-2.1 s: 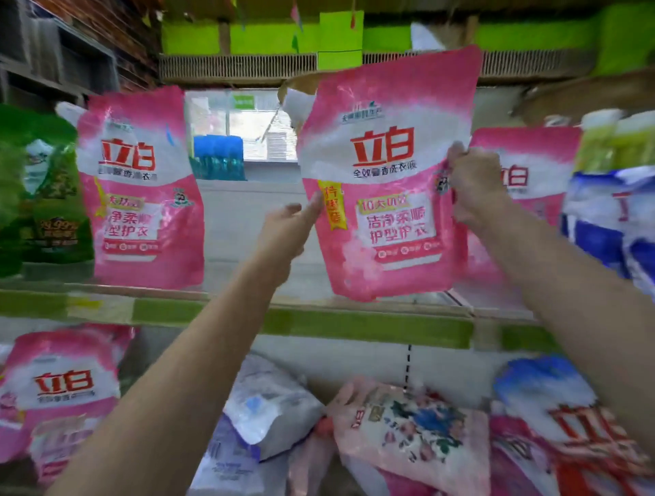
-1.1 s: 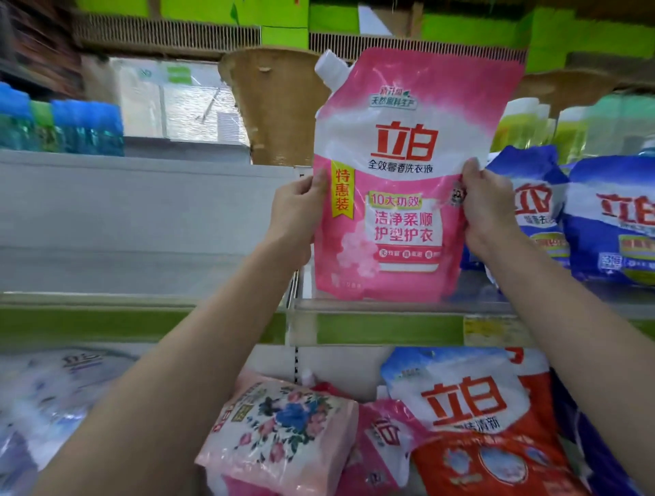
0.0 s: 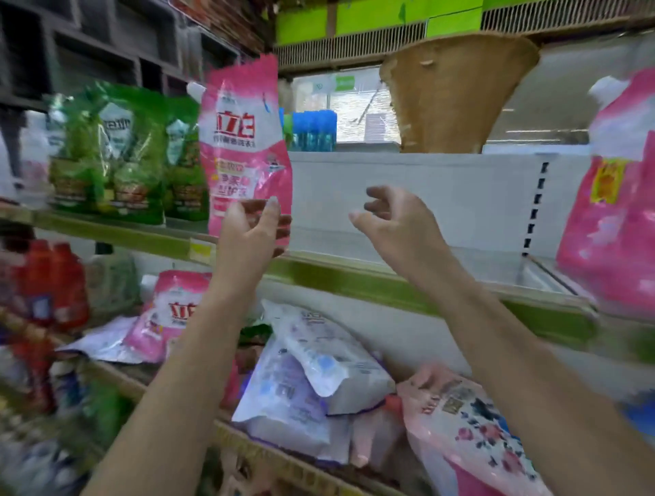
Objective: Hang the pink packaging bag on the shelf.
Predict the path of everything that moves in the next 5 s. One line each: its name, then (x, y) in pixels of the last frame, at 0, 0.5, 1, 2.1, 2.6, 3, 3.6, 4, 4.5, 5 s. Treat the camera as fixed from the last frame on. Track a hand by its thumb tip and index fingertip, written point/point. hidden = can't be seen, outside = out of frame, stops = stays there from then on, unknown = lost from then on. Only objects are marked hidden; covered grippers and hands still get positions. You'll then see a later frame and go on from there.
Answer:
pink detergent pouch: (244, 153) (244, 154) (267, 148) (481, 170) (456, 188) stops
pink detergent pouch: (184, 312) (184, 312) (184, 312) (184, 312) (184, 312) (184, 312) (184, 312) (184, 312) (197, 329) (171, 344)
left hand: (273, 197)/(274, 202) (200, 176)/(200, 182) (231, 157)/(234, 168) (421, 191)/(420, 188) (384, 219)/(382, 209) (375, 467)/(376, 463) (234, 407)/(233, 409) (141, 405)/(138, 400) (168, 336)/(177, 336) (155, 347)/(160, 353)
right hand: (349, 208)/(364, 184) (285, 158)/(281, 176) (319, 165)/(315, 165) (538, 193)/(532, 194) (446, 222)/(449, 218) (394, 476)/(386, 474) (258, 382)/(251, 382) (191, 373)/(208, 364) (232, 349)/(246, 348) (223, 361)/(207, 363)

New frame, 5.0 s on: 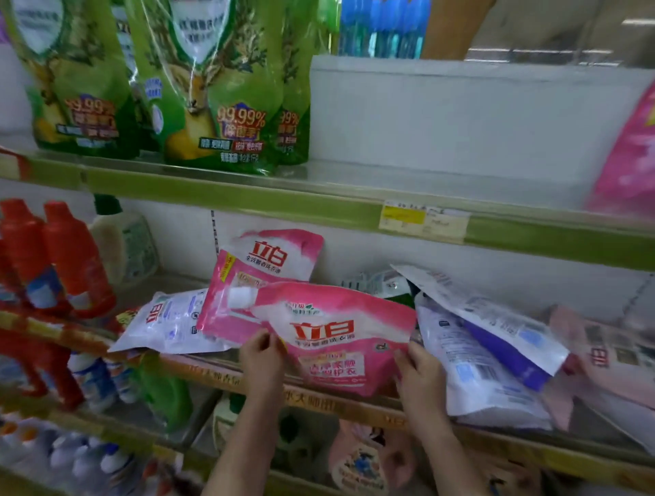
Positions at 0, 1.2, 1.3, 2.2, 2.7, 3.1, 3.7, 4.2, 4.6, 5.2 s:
pink detergent pouch: (333, 337) outside outside outside stops
pink detergent pouch: (256, 278) (256, 278) (256, 278) (256, 278) (256, 278) (253, 283) (243, 290) (367, 362) (645, 304) (551, 29)
left hand: (276, 336)/(288, 343) outside outside (654, 238)/(643, 227) (275, 341)/(272, 342) (208, 278)/(203, 285) (200, 252)/(208, 258) (309, 318)/(315, 335) (517, 228)/(508, 257) (474, 16)/(481, 25)
right hand: (394, 347)/(383, 353) outside outside outside (316, 345)/(310, 345) (274, 303)/(268, 311) (277, 320)/(274, 312) (430, 417)/(424, 410) outside outside

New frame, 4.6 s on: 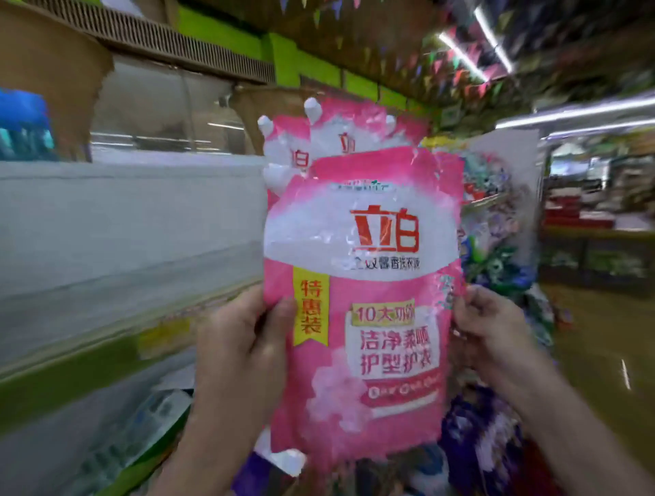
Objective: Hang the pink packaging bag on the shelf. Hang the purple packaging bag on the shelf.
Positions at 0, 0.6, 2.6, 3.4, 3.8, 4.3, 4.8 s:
pink detergent pouch: (363, 307) (201, 151) hidden hidden (141, 264) stops
left hand: (294, 299)/(290, 319) (137, 133)/(152, 143) outside unknown
right hand: (444, 298)/(456, 307) (266, 155)/(270, 149) outside outside outside (184, 469)/(183, 481) outside

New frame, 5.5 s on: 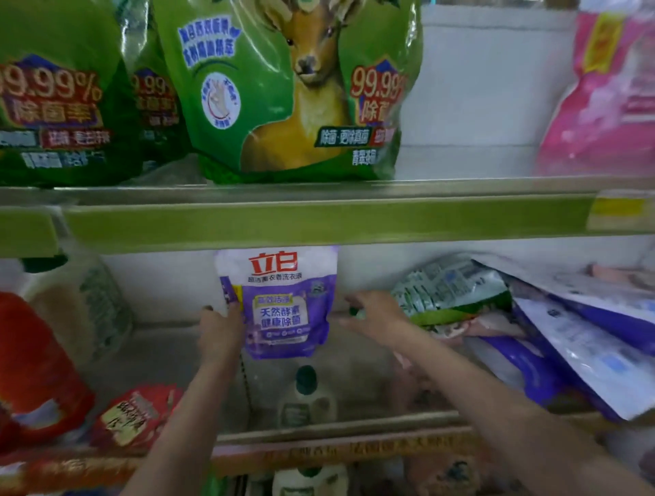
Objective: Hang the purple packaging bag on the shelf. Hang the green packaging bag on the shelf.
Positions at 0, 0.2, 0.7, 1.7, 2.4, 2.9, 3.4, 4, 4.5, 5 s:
purple and white detergent pouch: (278, 299) (294, 296) stops
green deer-print detergent pouch: (445, 291) (445, 291) (428, 296) (374, 339) (502, 299) outside (547, 8) (573, 33) stops
left hand: (236, 305)/(222, 311) (358, 345)/(340, 321) (411, 282)/(412, 277) (340, 346)/(331, 335) (392, 307)/(395, 331) outside outside/(476, 2) (540, 121)/(481, 89) (510, 422)/(496, 403) (579, 322)/(584, 324)
right hand: (336, 317)/(344, 305) (404, 322)/(400, 312) (458, 312)/(452, 271) (412, 342)/(416, 329) (584, 320)/(595, 325) outside outside outside (565, 410)/(579, 405) (638, 328)/(635, 302)

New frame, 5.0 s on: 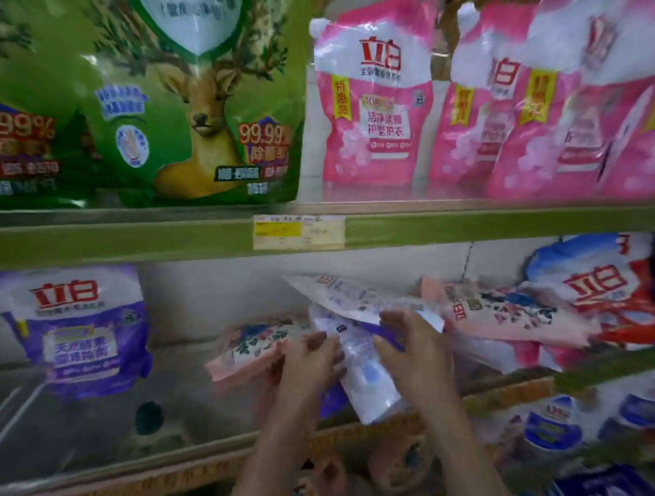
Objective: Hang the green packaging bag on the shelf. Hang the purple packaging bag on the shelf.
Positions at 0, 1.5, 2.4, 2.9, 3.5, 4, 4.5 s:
purple and white detergent pouch: (363, 302) (271, 376) (25, 386) (17, 384) stops
purple and white detergent pouch: (360, 368) (360, 368) (360, 368) (360, 368) (360, 368) (360, 368) outside
left hand: (334, 333)/(340, 335) (232, 386)/(241, 377) outside outside outside outside outside
right hand: (373, 334)/(374, 312) (281, 323)/(305, 345) (110, 386)/(97, 401) (188, 493)/(186, 475) outside outside outside

